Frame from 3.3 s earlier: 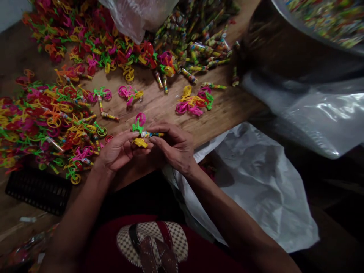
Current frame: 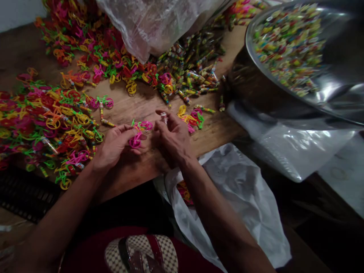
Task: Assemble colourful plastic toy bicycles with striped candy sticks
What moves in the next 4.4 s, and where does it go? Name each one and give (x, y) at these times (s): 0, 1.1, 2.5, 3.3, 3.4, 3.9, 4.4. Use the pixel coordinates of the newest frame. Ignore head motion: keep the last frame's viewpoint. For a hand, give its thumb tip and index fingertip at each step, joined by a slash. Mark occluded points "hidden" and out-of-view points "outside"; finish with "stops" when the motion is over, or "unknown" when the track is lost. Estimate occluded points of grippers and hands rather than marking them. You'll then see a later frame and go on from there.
toy bicycle with pink wheels: (139, 133) (137, 137) (133, 134) (140, 140) (141, 141) (113, 114) hidden
striped candy stick: (164, 118) (157, 120) (148, 136) (146, 140) (147, 141) (129, 115) hidden
left hand: (141, 131)/(139, 131) (142, 135)/(143, 130) (135, 133)/(135, 134) (147, 139)/(147, 141) (147, 139)/(146, 140) (107, 110)/(107, 113) (111, 119)/(112, 111)
right hand: (155, 118)/(153, 117) (147, 122)/(147, 130) (145, 138)/(143, 135) (151, 140)/(148, 143) (151, 141)/(149, 144) (157, 123)/(153, 119) (142, 137)/(142, 137)

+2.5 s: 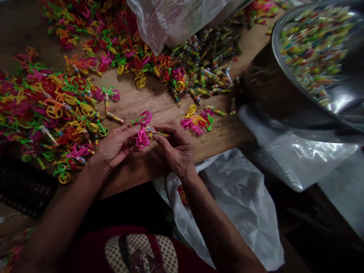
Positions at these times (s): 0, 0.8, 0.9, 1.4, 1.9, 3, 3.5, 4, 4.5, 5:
toy bicycle with pink wheels: (143, 130) (149, 137) (150, 138) (121, 103) hidden hidden hidden hidden hidden hidden
striped candy stick: (156, 133) (154, 137) (155, 138) (138, 109) hidden hidden hidden hidden hidden hidden
pink toy bicycle frame: (192, 126) (192, 126) (192, 126) (192, 126) (192, 126) (169, 118) (157, 123) (153, 123) (161, 130) (157, 126)
yellow toy bicycle with red wheel: (195, 116) (195, 116) (195, 116) (195, 116) (195, 116) (174, 111) (162, 112) (164, 115) (188, 99) (178, 111)
left hand: (142, 129)/(142, 130) (155, 136)/(154, 138) (155, 136)/(154, 138) (116, 100)/(114, 105) (118, 111)/(118, 102) (163, 124)/(163, 112) (160, 124)/(155, 113) (157, 129)/(159, 126) (155, 130)/(158, 129) (151, 127)/(153, 125)
right hand: (153, 135)/(151, 132) (159, 138)/(157, 140) (160, 139)/(157, 142) (168, 119)/(164, 115) (147, 133)/(147, 133) (175, 120)/(175, 110) (165, 122)/(163, 107) (162, 119)/(163, 104) (185, 97)/(187, 90) (161, 129)/(158, 129)

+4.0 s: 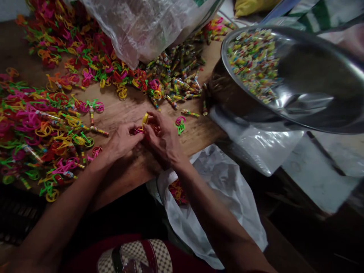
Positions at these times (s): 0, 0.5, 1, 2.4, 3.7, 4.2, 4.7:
pink toy bicycle frame: (139, 131) (148, 137) (142, 134) (138, 138) (157, 147) hidden hidden
yellow toy bicycle with red wheel: (148, 123) (167, 108) (160, 118) stops
striped candy stick: (191, 114) (191, 114) (191, 114) (155, 127) (194, 117) (189, 112) (167, 122)
left hand: (143, 137)/(144, 133) (141, 138)/(143, 136) (136, 135)/(139, 133) (144, 142)/(143, 142) (161, 150)/(157, 154) (194, 154)/(194, 160) (154, 109)/(156, 113)
right hand: (145, 127)/(144, 114) (163, 107)/(164, 101) (145, 136)/(143, 136) (161, 127)/(159, 128) (197, 118)/(187, 118) (189, 114)/(180, 111) (163, 125)/(165, 123)

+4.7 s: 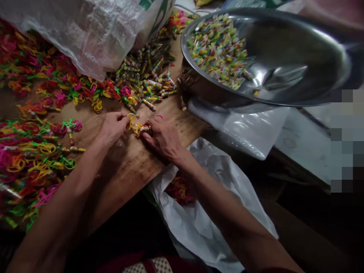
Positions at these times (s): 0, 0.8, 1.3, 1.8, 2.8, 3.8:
yellow toy bicycle with red wheel: (135, 126) (118, 143) (124, 149) (125, 151) (128, 156) (129, 159)
striped candy stick: (146, 129) (126, 143) (127, 145) (124, 150) (128, 160) (127, 168)
left hand: (130, 120)/(133, 123) (121, 144)/(120, 144) (126, 151)/(125, 151) (130, 152)/(125, 152) (128, 156)/(128, 158) (133, 157)/(131, 160)
right hand: (143, 133)/(145, 130) (133, 143)/(126, 142) (132, 144)/(129, 145) (130, 147)/(127, 149) (134, 160)/(129, 156) (133, 165)/(132, 161)

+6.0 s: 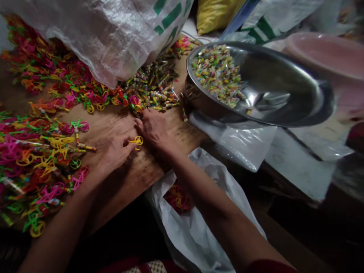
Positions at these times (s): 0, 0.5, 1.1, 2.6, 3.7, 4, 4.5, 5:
yellow toy wheel piece: (136, 142) (196, 203) hidden hidden hidden hidden hidden hidden
green toy bicycle with red and pink wheels: hidden hidden hidden (107, 93) (131, 138) (129, 142) (127, 146) (130, 147)
striped candy stick: hidden hidden hidden hidden (140, 133) (138, 136) (135, 142) (135, 143)
candy stick with white cap: hidden hidden hidden (158, 121) (147, 133) (140, 138) (151, 144) (153, 150)
left hand: (132, 144)/(135, 143) (192, 189)/(200, 187) (144, 122)/(148, 121) (109, 90)/(109, 98) (134, 136)/(136, 133) (126, 136)/(125, 135) (124, 143)/(126, 144) (133, 147)/(132, 147)
right hand: (139, 119)/(141, 119) (149, 113)/(148, 114) (170, 135)/(161, 132) (148, 118)/(149, 128) (131, 138)/(134, 144) (127, 140)/(131, 150) (131, 144)/(130, 141) (134, 146)/(131, 145)

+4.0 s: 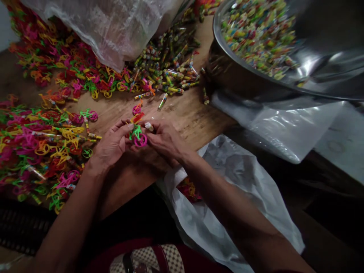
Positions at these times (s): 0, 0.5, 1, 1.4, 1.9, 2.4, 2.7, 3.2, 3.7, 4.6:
green toy bicycle with red and pink wheels: (138, 131) (136, 135) (139, 137) (140, 143) (143, 147) (146, 151) (148, 151) (94, 152) (30, 152) (30, 152)
striped candy stick: (147, 124) (143, 131) (144, 133) (144, 141) (148, 144) (140, 145) (138, 146) hidden hidden hidden
candy stick with white cap: (149, 126) (163, 133) (164, 139) (170, 144) (171, 153) (166, 160) (172, 160) (155, 136) (149, 134) (145, 142)
green toy bicycle with yellow and red wheels: (132, 127) (132, 127) (132, 127) (132, 127) (132, 127) (132, 127) (132, 127) (132, 127) (134, 131) (127, 136)
left hand: (134, 124)/(133, 123) (132, 133)/(135, 134) (142, 137)/(141, 137) (142, 142)/(146, 142) (145, 146)/(147, 149) (152, 155)/(150, 154) (154, 155)/(153, 153) unknown
right hand: (134, 130)/(140, 139) (140, 133)/(138, 131) (143, 135)/(140, 134) (145, 144)/(141, 141) (150, 145)/(145, 145) (153, 158)/(154, 156) (159, 155)/(155, 156) (146, 134)/(140, 132) (143, 132)/(135, 125) (142, 149)/(139, 142)

